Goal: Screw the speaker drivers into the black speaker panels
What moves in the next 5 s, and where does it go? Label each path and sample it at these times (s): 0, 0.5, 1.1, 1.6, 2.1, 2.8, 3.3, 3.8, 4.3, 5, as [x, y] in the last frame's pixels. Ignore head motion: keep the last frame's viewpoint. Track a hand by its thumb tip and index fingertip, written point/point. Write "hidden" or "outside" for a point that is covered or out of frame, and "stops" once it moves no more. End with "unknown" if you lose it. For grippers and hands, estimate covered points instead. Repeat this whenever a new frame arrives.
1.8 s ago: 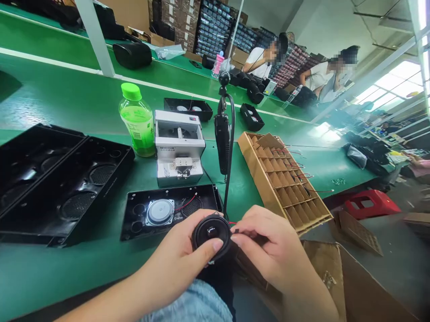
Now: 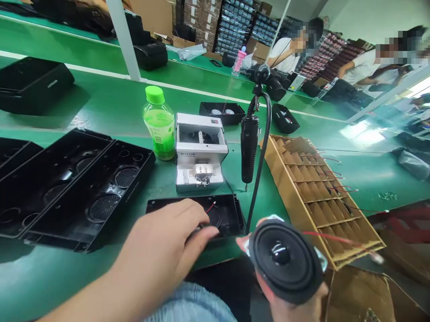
round speaker driver with red and black wires: [285, 259] [237, 233] [210, 218] stops
left hand: [213, 230]/[209, 230] [206, 212]/[210, 215] [178, 227]/[188, 227] [176, 222]/[188, 225] [177, 216]/[188, 218] [171, 219]/[189, 220] [172, 219]/[188, 220] [177, 222]/[188, 218] [178, 223]/[190, 217] [173, 226]/[189, 221]
right hand: [282, 261]/[260, 225] [243, 248]/[235, 214] [219, 224]/[201, 214] [223, 226]/[208, 219] [223, 227]/[207, 219] [223, 227]/[205, 215] [221, 228]/[204, 215] [222, 225]/[208, 218] [220, 224]/[208, 217] [221, 223]/[204, 214]

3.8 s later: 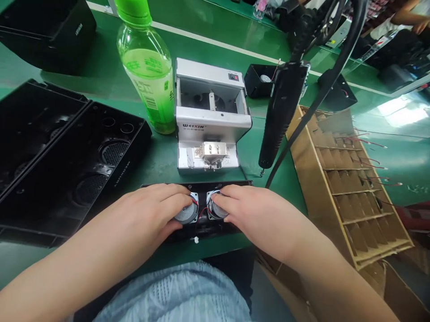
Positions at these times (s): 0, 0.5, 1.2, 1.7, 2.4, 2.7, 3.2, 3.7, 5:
black electric screwdriver: [282, 112] [282, 112] [282, 112] [282, 112] [369, 118] [428, 123] outside hidden hidden
left hand: [178, 214]/[192, 208] [180, 215]/[194, 207] [174, 217]/[193, 212] [155, 218]/[181, 201] [203, 212]/[210, 202] [201, 212]/[210, 199] [202, 215]/[212, 198] [187, 245]/[189, 198] [200, 222]/[209, 205]
right hand: [231, 215]/[216, 207] [230, 215]/[215, 206] [230, 214]/[211, 202] [279, 140]/[298, 114] [391, 119]/[325, 115] outside/[349, 123] outside/[357, 113] unknown

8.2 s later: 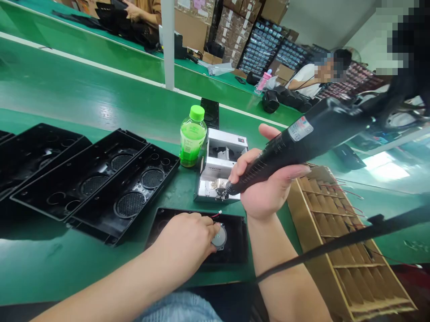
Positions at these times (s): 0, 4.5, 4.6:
black electric screwdriver: [296, 145] [287, 262] [286, 264]
right hand: [309, 159]/[259, 129] [278, 254]/[256, 264] [269, 263]/[253, 263]

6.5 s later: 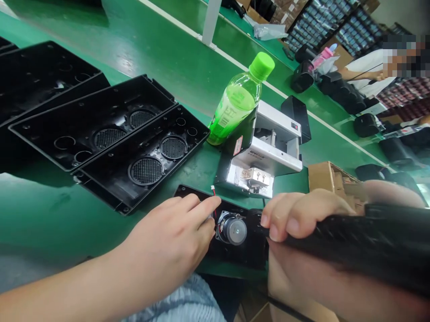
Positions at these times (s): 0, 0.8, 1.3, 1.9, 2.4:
black electric screwdriver: [363, 240] [312, 219] [324, 258] [355, 246] hidden

